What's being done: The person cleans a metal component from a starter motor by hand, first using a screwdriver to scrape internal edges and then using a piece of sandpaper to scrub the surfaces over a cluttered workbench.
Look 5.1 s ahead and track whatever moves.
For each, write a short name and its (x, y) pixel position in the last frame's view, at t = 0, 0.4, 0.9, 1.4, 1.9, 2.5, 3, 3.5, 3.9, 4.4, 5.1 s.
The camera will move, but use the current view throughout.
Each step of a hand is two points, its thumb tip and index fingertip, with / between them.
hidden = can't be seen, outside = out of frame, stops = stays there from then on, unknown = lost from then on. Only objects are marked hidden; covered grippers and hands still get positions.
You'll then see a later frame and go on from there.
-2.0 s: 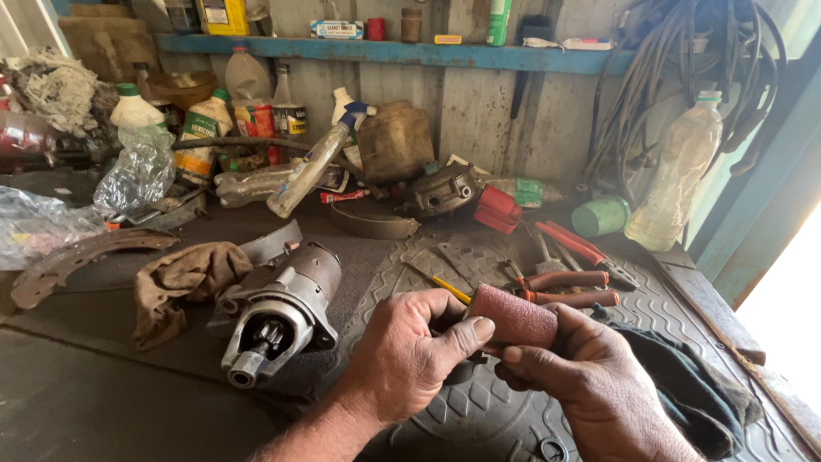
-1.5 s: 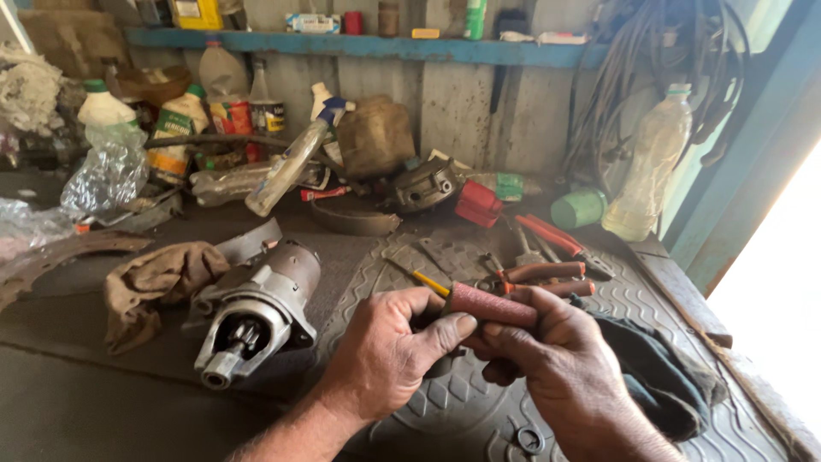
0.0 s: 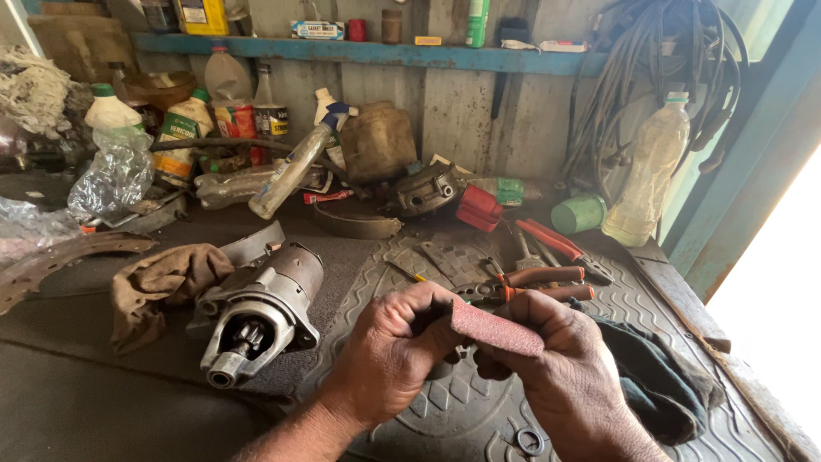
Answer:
reddish sandpaper piece with olive backing: (495, 330) (486, 329) (491, 306) (551, 291) (541, 301) (526, 313) (521, 310) (519, 320) (513, 332) (527, 308) (534, 324)
round metal starter motor end cap: (443, 362) (441, 354) (439, 343) (437, 333) (437, 318) (434, 328) (445, 322) (444, 322) (442, 326) (452, 321) (459, 336)
left hand: (469, 323)/(471, 326) (467, 317)/(464, 322) (470, 323)/(467, 329) (468, 316)/(442, 279) (443, 370)/(422, 254) (448, 371)/(452, 288) (432, 320)/(448, 290) (429, 307)/(444, 289) (420, 287)/(452, 300) (449, 323)/(439, 274) (452, 316)/(451, 282)
right hand: (485, 330)/(481, 333) (477, 331)/(474, 333) (488, 316)/(476, 323) (540, 298)/(520, 288) (532, 308)/(520, 285) (514, 312)/(505, 310) (510, 311)/(500, 320) (501, 319)/(494, 322) (493, 341)/(501, 327) (516, 305)/(500, 311) (521, 315)/(519, 296)

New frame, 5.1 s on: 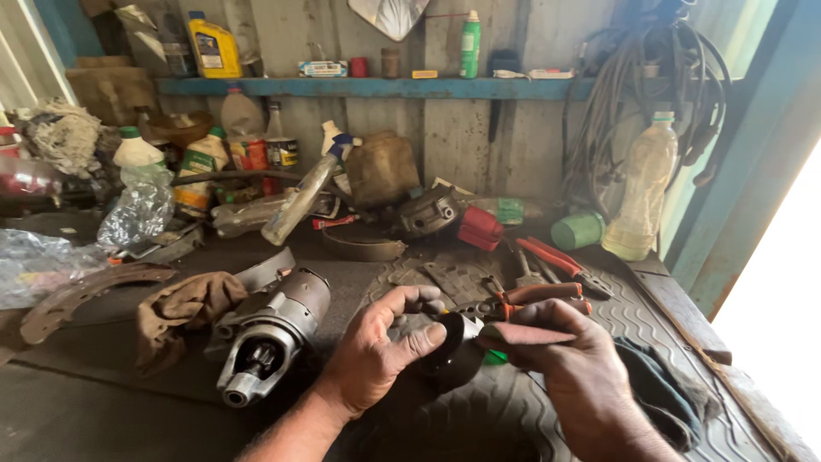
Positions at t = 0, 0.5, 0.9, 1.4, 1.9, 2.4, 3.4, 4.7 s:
reddish sandpaper piece with olive backing: (523, 335) (493, 341) (475, 335) (491, 335) (505, 341) (525, 315) (518, 329) (505, 338)
round metal starter motor end cap: (452, 349) (457, 374) (457, 374) (457, 374) (457, 374) (462, 365) (439, 335) (450, 345)
left hand: (443, 330)/(444, 298) (465, 341)/(468, 349) (451, 325)/(464, 326) (462, 333)/(464, 331) (471, 350)/(475, 340) (483, 370)/(466, 326) (421, 294)/(454, 333) (437, 303)/(459, 315)
right hand: (510, 327)/(509, 309) (475, 342)/(482, 326) (469, 367)/(473, 333) (472, 356)/(472, 336) (481, 346)/(491, 336) (507, 311)/(503, 308) (510, 323)/(502, 312) (483, 345)/(483, 338)

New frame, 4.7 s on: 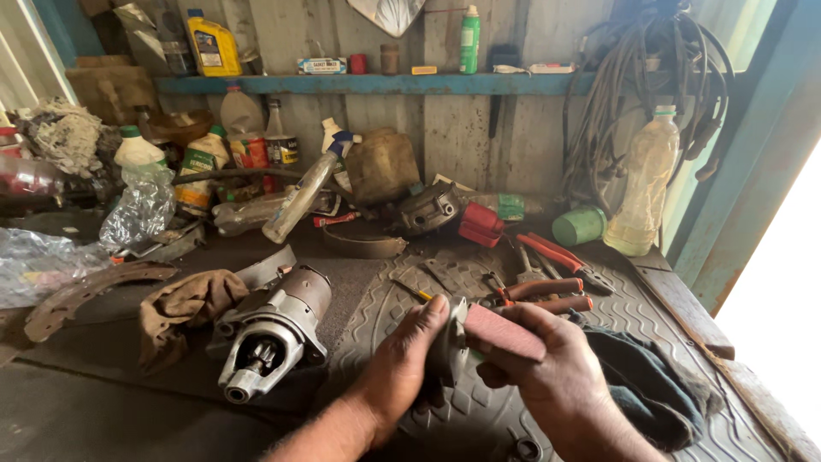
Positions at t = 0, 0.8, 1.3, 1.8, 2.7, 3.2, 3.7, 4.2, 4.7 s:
reddish sandpaper piece with olive backing: (503, 334) (503, 319) (505, 340) (551, 325) (522, 309) (519, 328) (534, 304) stops
round metal starter motor end cap: (448, 341) (447, 347) (443, 349) (484, 352) (445, 339) (456, 357) (458, 333) stops
left hand: (434, 299)/(456, 311) (444, 319)/(458, 317) (420, 301)/(459, 351) (503, 406)/(493, 313) (431, 309)/(446, 287) (442, 311)/(454, 369) (435, 362)/(451, 304) (436, 348)/(438, 279) (443, 345)/(428, 275)
right hand: (481, 340)/(481, 334) (484, 343)/(480, 324) (488, 349)/(485, 335) (537, 352)/(530, 339) (502, 334)/(497, 323) (498, 351)/(492, 323) (511, 332)/(505, 314) (505, 334)/(499, 320) (510, 332)/(506, 312)

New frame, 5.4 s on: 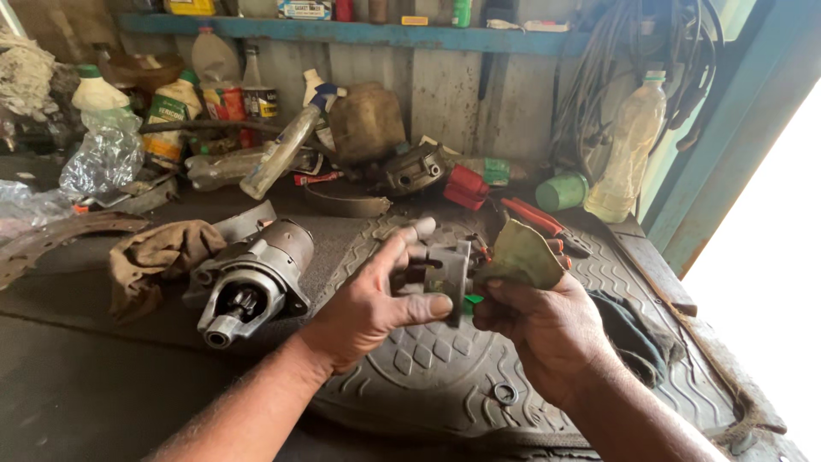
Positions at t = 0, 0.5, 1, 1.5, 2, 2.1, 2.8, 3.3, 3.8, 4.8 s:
reddish sandpaper piece with olive backing: (522, 258) (519, 261) (518, 264) (522, 255) (522, 257) (519, 262) (526, 256) (522, 259) (513, 258) (491, 269)
round metal starter motor end cap: (446, 282) (447, 293) (443, 292) (447, 279) (448, 287) (444, 295) (454, 277) (448, 285) (442, 281) (439, 264)
left hand: (430, 304)/(430, 231) (436, 287)/(430, 252) (427, 259)/(433, 262) (425, 286)/(420, 226) (429, 295)/(423, 242) (423, 268)/(436, 258) (424, 293)/(424, 219) (373, 252)/(403, 201) (361, 221)/(387, 211) (418, 269)/(433, 263)
right hand: (497, 284)/(493, 267) (497, 287)/(492, 271) (494, 286)/(489, 272) (499, 283)/(494, 268) (500, 285)/(496, 265) (498, 286)/(492, 272) (503, 282)/(498, 263) (500, 286)/(495, 270) (495, 283)/(490, 270) (472, 301)/(472, 260)

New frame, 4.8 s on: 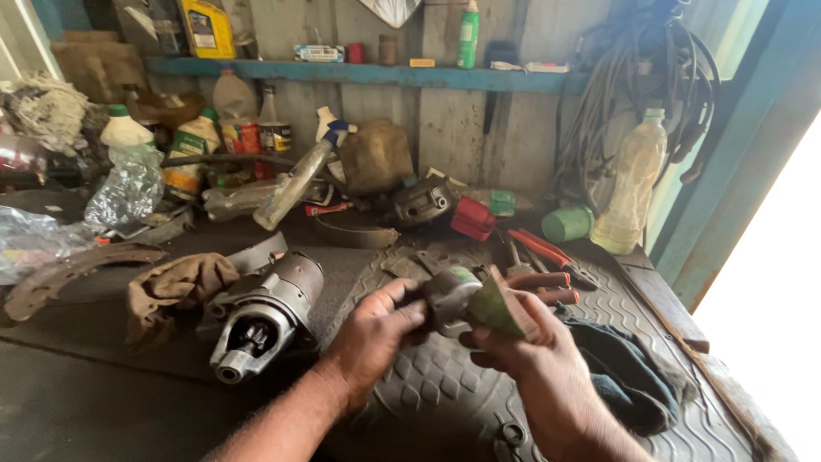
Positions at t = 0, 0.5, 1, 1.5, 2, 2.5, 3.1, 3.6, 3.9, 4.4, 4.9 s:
reddish sandpaper piece with olive backing: (500, 305) (380, 331) (407, 304) (428, 311) (422, 302) (409, 302) (415, 298) (414, 304) (415, 297) stops
round metal starter motor end cap: (449, 300) (446, 319) (470, 325) (474, 324) (471, 320) (464, 327) stops
left hand: (428, 305)/(443, 298) (402, 287)/(428, 285) (404, 288)/(415, 297) (426, 300)/(438, 307) (421, 287)/(430, 303) (419, 294)/(431, 293) (414, 286)/(438, 300) (411, 304)/(431, 306) (414, 292)/(428, 306) (414, 293)/(438, 288) (414, 292)/(438, 292)
right hand: (482, 338)/(482, 296) (457, 345)/(475, 286) (465, 354)/(472, 289) (454, 355)/(476, 286) (451, 353)/(480, 284) (445, 362)/(476, 287) (444, 363)/(487, 282) (450, 354)/(481, 283) (449, 359)/(484, 286) (460, 354)/(491, 276) (471, 359)/(482, 303)

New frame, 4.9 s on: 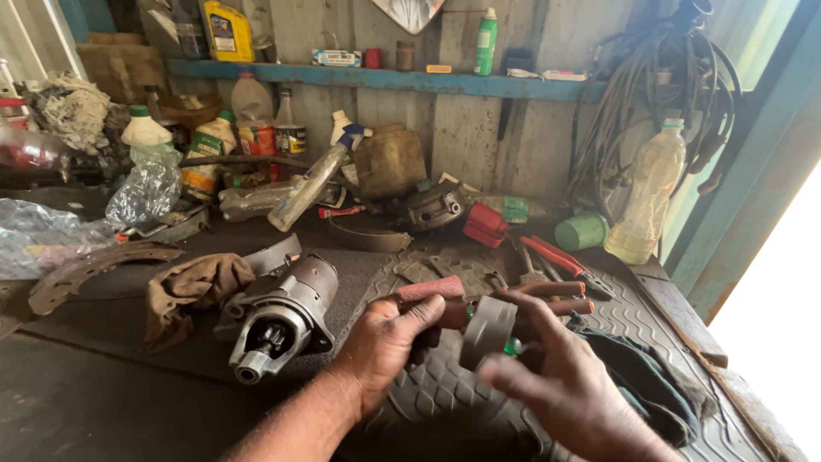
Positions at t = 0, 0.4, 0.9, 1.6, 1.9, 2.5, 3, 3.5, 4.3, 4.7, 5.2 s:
reddish sandpaper piece with olive backing: (434, 299) (435, 300) (434, 290) (429, 288) (427, 290) (424, 287) (423, 283) (428, 291) (432, 294) (432, 288) (442, 290)
round metal starter motor end cap: (489, 334) (487, 339) (485, 325) (480, 318) (477, 322) (476, 314) (478, 312) (481, 320) (461, 365) (465, 348) (502, 324)
left hand: (437, 298)/(460, 298) (438, 300)/(457, 300) (435, 291)/(437, 306) (429, 287)/(437, 296) (427, 289)/(440, 286) (423, 288)/(436, 286) (423, 283)/(429, 287) (431, 289)/(442, 286) (432, 293)/(441, 308) (430, 290)/(445, 287) (447, 297)/(463, 288)
right hand: (493, 367)/(502, 310) (472, 367)/(501, 290) (474, 379)/(508, 276) (478, 369)/(515, 264) (479, 377)/(523, 264) (484, 352)/(521, 261) (481, 379)/(534, 252) (479, 386)/(514, 259) (476, 368)/(477, 315) (469, 362)/(475, 311) (553, 315)/(541, 286)

